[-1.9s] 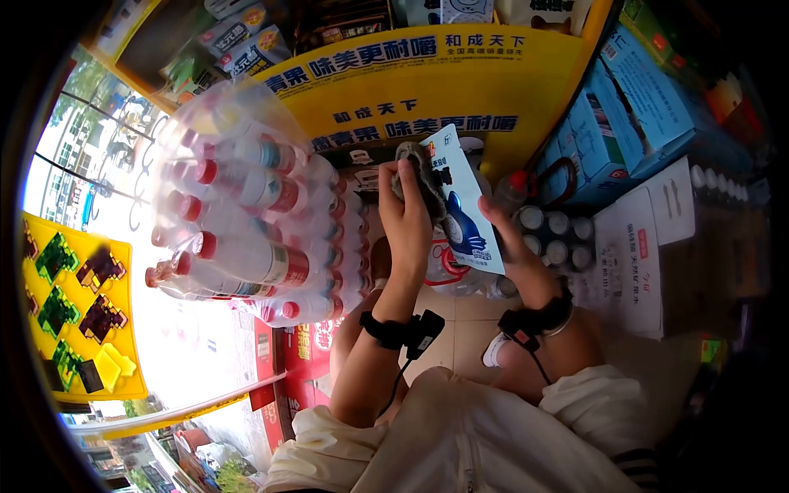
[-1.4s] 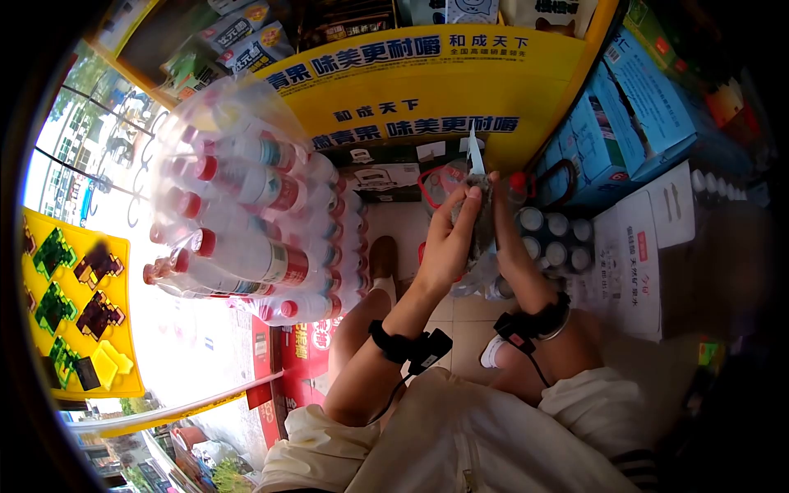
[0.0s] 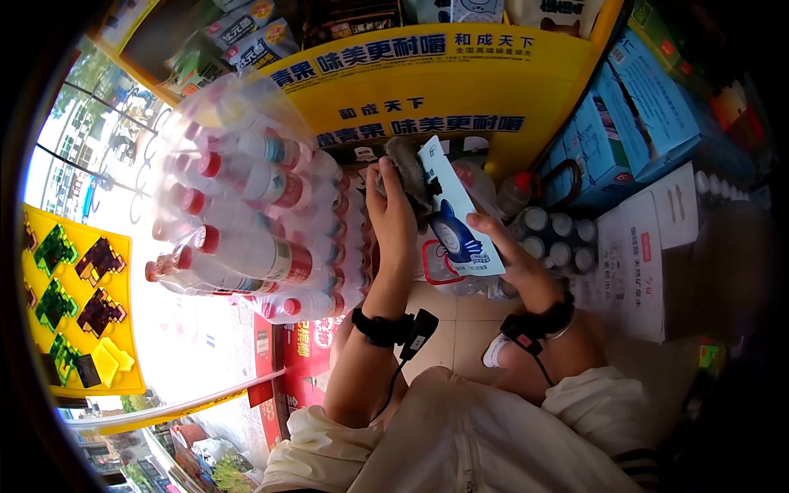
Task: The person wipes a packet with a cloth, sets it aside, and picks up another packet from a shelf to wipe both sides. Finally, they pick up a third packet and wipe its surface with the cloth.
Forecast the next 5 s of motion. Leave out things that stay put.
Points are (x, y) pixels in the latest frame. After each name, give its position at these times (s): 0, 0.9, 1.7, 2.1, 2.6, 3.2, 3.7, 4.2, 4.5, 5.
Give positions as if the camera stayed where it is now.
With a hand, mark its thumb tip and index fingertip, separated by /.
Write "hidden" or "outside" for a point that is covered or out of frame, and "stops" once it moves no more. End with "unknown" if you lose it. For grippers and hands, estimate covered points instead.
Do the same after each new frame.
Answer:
gray cloth: (409, 173) (469, 199) (453, 182) (453, 192) (438, 181) (401, 179) (419, 200) (433, 171) (501, 176) (522, 187)
light blue packet with a cat picture: (459, 212) (517, 168) (505, 163) (506, 164) (505, 133) (466, 148) (464, 189) (495, 181) (499, 174) (512, 166)
left hand: (384, 158)/(402, 165) (459, 188)/(467, 185) (452, 166)/(456, 164) (436, 164)/(447, 162) (445, 170)/(438, 160) (437, 162)/(420, 146) (446, 175)/(441, 161) (390, 159)/(407, 139) (505, 209)/(489, 182) (531, 223)/(525, 200)
right hand: (468, 216)/(437, 196) (564, 170)/(524, 142) (541, 152)/(516, 144) (536, 146)/(513, 143) (535, 147)/(503, 135) (541, 147)/(540, 125) (456, 238)/(453, 168) (503, 168)/(485, 151) (534, 175)/(485, 163) (567, 169)/(503, 155)

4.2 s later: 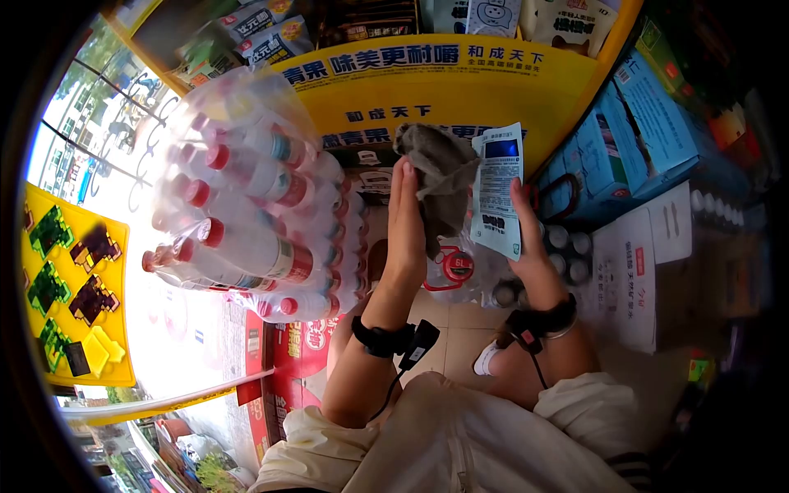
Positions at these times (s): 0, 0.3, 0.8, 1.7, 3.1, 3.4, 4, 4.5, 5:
gray cloth: (440, 179) (505, 187) (525, 198) (470, 178) (431, 176) (439, 180) (451, 192) (469, 195) (493, 201)
light blue packet with a cat picture: (498, 191) (504, 185) (516, 178) (499, 201) (485, 202) (486, 202) (490, 189) (501, 189) (516, 168)
left hand: (400, 165)/(415, 146) (508, 219)/(493, 192) (532, 233)/(526, 211) (467, 185)/(468, 172) (437, 172)/(435, 172) (437, 172)/(442, 178) (440, 177)/(456, 173) (468, 208)/(474, 180) (474, 200)/(470, 174)
right hand: (508, 179)/(490, 162) (537, 187)/(490, 173) (568, 183)/(508, 167) (497, 201)/(476, 177) (516, 180)/(521, 146) (488, 203)/(503, 158) (468, 236)/(514, 156) (504, 198)/(502, 161) (539, 177)/(518, 148)

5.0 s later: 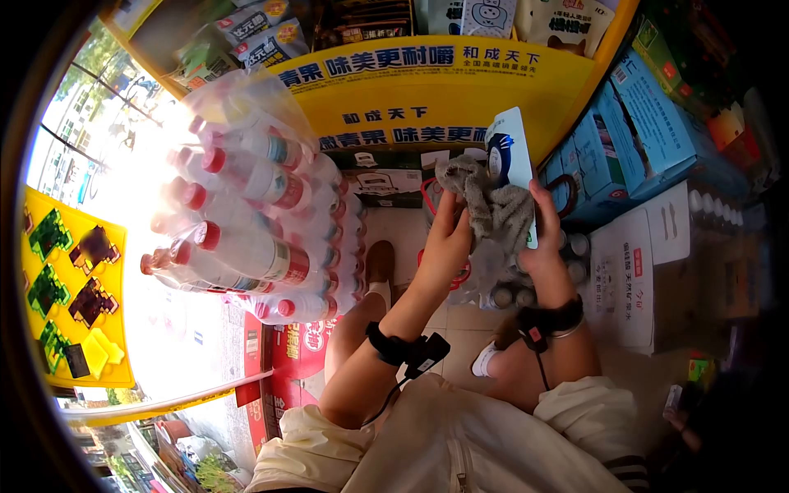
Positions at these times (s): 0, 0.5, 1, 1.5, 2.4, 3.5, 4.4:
gray cloth: (489, 203) (474, 199) (413, 189) (463, 191) (378, 171) (407, 163) (353, 161)
light blue packet with a cat picture: (513, 170) (493, 184) (454, 219) (507, 184) (455, 201) (459, 222) (452, 134)
left hand: (470, 202)/(466, 176) (472, 193)/(462, 181) (419, 189)/(398, 179) (465, 195)/(456, 174) (394, 172)/(373, 164) (418, 177)/(411, 155) (371, 163)/(353, 141)
right hand: (535, 179)/(515, 149) (503, 198)/(505, 152) (467, 241)/(449, 182) (544, 186)/(504, 170) (519, 230)/(467, 206) (497, 209)/(508, 154) (507, 154)/(496, 136)

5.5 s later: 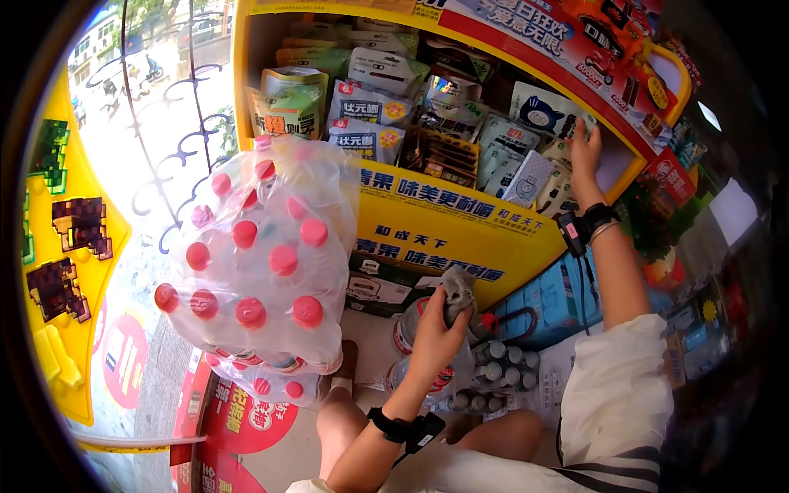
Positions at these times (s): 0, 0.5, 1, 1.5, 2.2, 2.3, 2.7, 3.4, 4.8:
light blue packet with a cat picture: (550, 113) (542, 110) (532, 113) (525, 118) (510, 124) (510, 123) (515, 117) (509, 121) (526, 124)
right hand: (577, 113)/(579, 114) (571, 109)/(580, 111) (557, 106)/(564, 107) (554, 101)/(559, 96) (522, 112)/(516, 105) (518, 115)/(517, 105) (519, 131)/(523, 120) (516, 128)/(517, 123) (547, 118)/(558, 120)

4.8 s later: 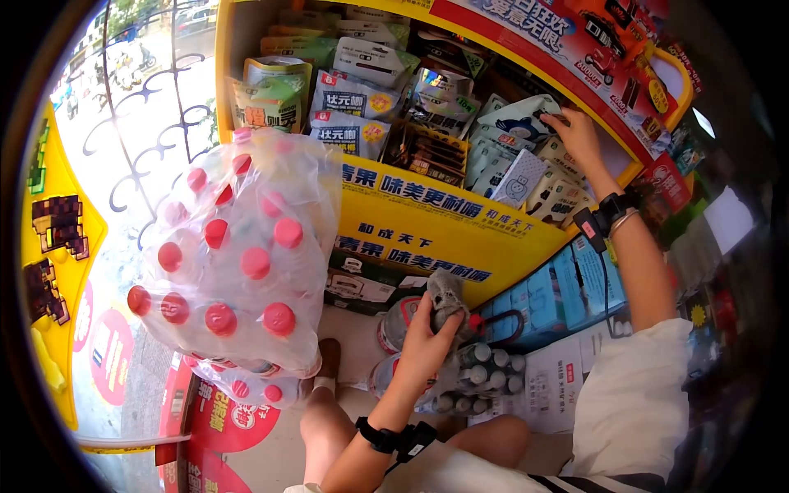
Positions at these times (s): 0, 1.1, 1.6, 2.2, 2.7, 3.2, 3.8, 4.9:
gray cloth: (446, 299) hidden hidden hidden (441, 285) (435, 283) (439, 284) (428, 281)
light blue packet with a cat picture: (519, 122) (459, 279) (455, 280) (389, 250) (498, 178) (522, 100) (526, 98) (525, 104)
left hand: (461, 308)/(447, 282) (456, 301)/(449, 280) (455, 302)/(447, 281) (411, 286)/(404, 271) (458, 312)/(449, 282) (445, 301)/(443, 275) (449, 301)/(446, 277) (436, 294)/(437, 277)
right hand: (542, 116)/(553, 119) (514, 120)/(516, 99) (501, 121)/(500, 118) (448, 325)/(427, 263) (518, 203)/(523, 177) (544, 116)/(543, 110) (550, 108)/(550, 105) (552, 98)/(559, 94)

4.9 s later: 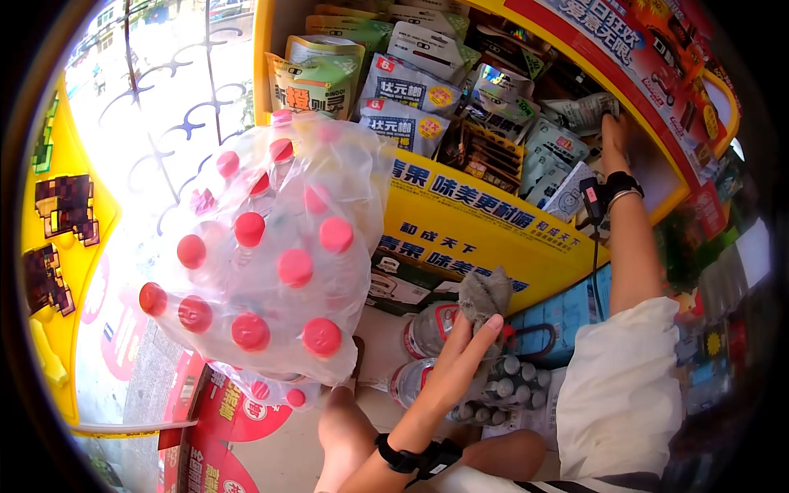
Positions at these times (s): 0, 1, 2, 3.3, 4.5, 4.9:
gray cloth: (485, 298) (481, 296) (492, 304) (444, 325) (475, 325) (472, 324)
light blue packet with a cat picture: (579, 113) (563, 106) (552, 123) (560, 124) stops
left hand: (495, 315)/(492, 294) (490, 313)/(489, 297) (495, 307)/(499, 299) (415, 307)/(443, 291) (448, 301)/(470, 289) (446, 302)/(469, 289)
right hand: (606, 110)/(612, 106) (569, 99)/(565, 89) (574, 126)/(563, 115) (475, 329)/(472, 310) (586, 190)/(588, 161) (599, 192)/(604, 160)

